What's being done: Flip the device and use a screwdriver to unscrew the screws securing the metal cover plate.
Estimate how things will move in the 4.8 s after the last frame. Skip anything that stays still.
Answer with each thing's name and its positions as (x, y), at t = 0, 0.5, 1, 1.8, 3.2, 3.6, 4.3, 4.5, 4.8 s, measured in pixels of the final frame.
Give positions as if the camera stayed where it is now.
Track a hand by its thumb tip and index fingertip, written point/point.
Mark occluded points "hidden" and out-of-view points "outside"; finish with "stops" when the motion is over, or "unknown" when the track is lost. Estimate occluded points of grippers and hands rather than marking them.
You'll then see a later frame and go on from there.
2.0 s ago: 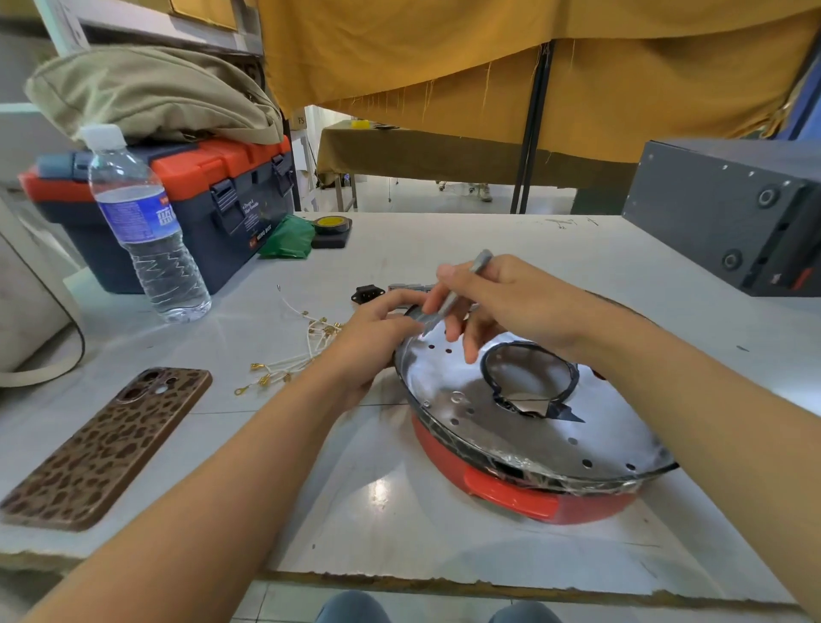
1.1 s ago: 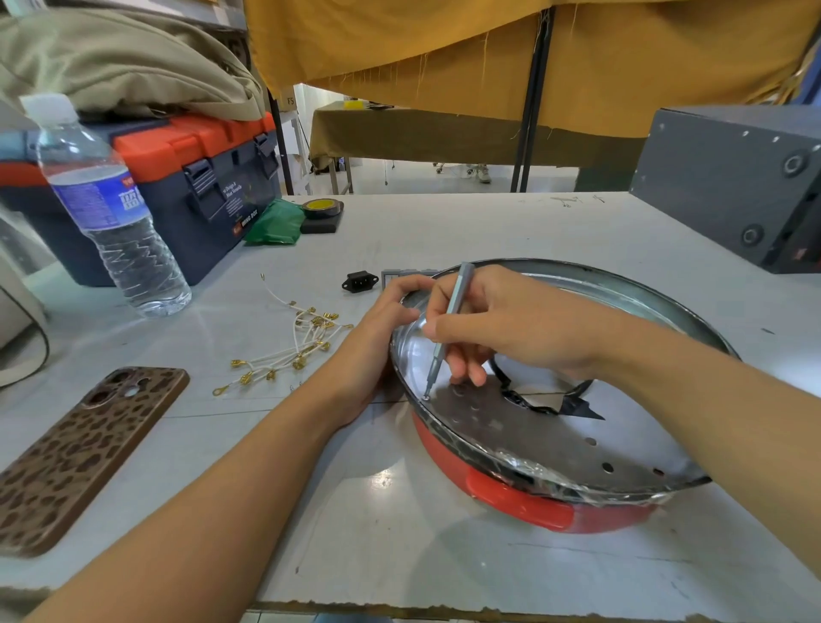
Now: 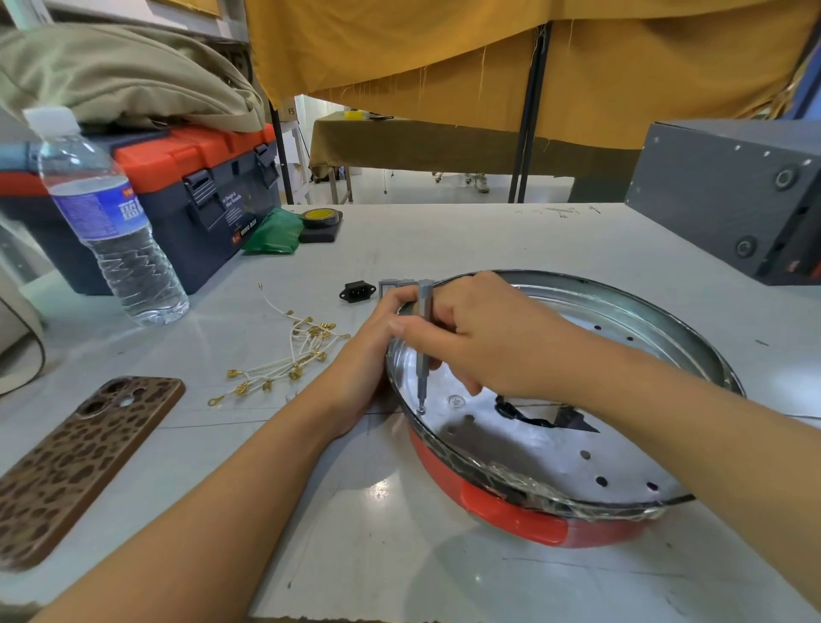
slim gray screwdriver: (423, 344) (423, 344) (430, 344) (430, 342) (428, 339) (441, 343) (436, 341) stops
left hand: (415, 316)/(438, 313) (409, 307)/(435, 324) (414, 310)/(437, 333) (417, 303)/(439, 312) (415, 299)/(440, 312) (417, 311)/(441, 306) (415, 315)/(435, 321) (418, 311)/(440, 317) (418, 319)/(442, 318)
right hand: (387, 312)/(447, 355) (391, 323)/(441, 380) (402, 331)/(414, 371) (400, 328)/(399, 358) (398, 323)/(404, 356) (417, 343)/(426, 354) (389, 331)/(426, 365) (391, 321)/(418, 363) (404, 337)/(421, 364)

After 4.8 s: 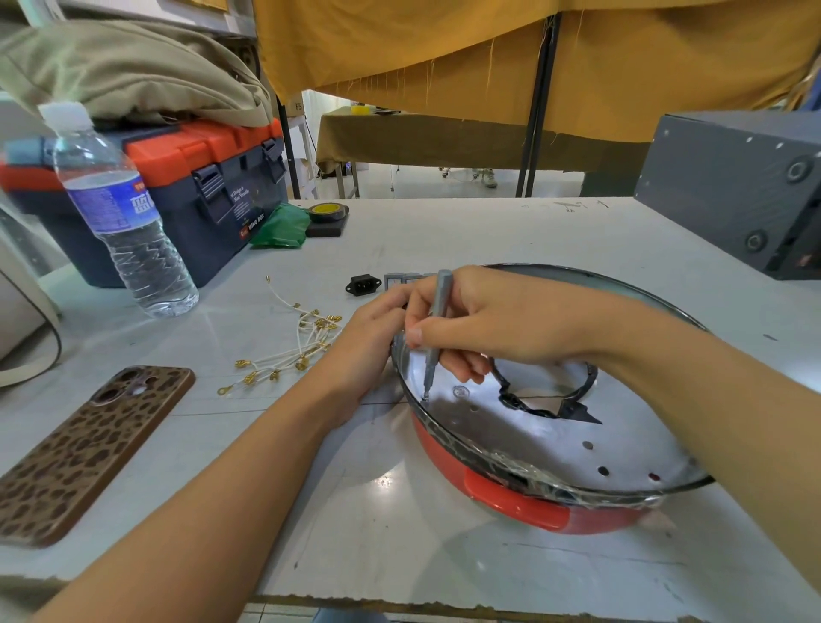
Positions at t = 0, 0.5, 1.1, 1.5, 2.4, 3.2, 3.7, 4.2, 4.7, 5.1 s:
slim gray screwdriver: (435, 333) (443, 333) (452, 336) (451, 336) (452, 334) (463, 336) (467, 318) (482, 262) (489, 339) (492, 340)
small silver screw: (425, 399) (426, 398) (425, 397) (426, 397) (425, 400) (430, 398) (431, 386) (391, 314) hidden hidden
left hand: (422, 311)/(446, 310) (428, 360)/(441, 357) (410, 365)/(432, 380) (409, 369)/(431, 387) (415, 376)/(435, 396) (422, 384)/(432, 382) (426, 377)/(437, 388) (380, 304)/(392, 306) (325, 360)/(348, 367) (327, 374)/(340, 382)
right hand: (408, 327)/(425, 354) (417, 332)/(435, 351) (435, 341)/(435, 350) (423, 336)/(432, 355) (437, 333)/(443, 346) (412, 309)/(443, 361) (423, 274)/(447, 338) (443, 237)/(451, 283) (447, 339)/(448, 360) (452, 337)/(457, 366)

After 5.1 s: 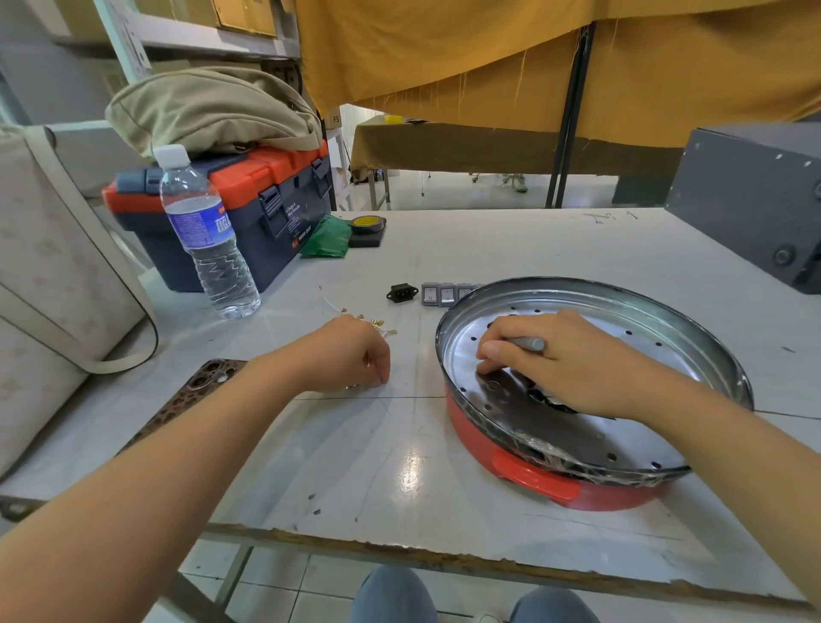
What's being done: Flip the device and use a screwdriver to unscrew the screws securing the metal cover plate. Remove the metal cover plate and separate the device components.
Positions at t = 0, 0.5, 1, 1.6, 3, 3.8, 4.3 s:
slim gray screwdriver: (518, 346) (537, 323) (626, 308) (626, 271) (544, 263) (610, 259) (664, 330)
round metal cover plate: (582, 380) (582, 380) (556, 382) (524, 252) (537, 254) stops
red plastic ring housing: (566, 442) (566, 442) (566, 442) (566, 442) (562, 379) (555, 386) (558, 390)
left hand: (374, 371)/(385, 378) (452, 307)/(448, 319) (426, 335)/(437, 315) (402, 251)/(411, 245) (482, 322)/(502, 313) (478, 313)/(490, 305) (463, 324)/(489, 308)
right hand: (485, 342)/(488, 367) (506, 315)/(482, 321) (574, 313)/(567, 309) (556, 274)/(555, 256) (537, 290)/(535, 294) (607, 263)/(595, 233) (660, 334)/(656, 340)

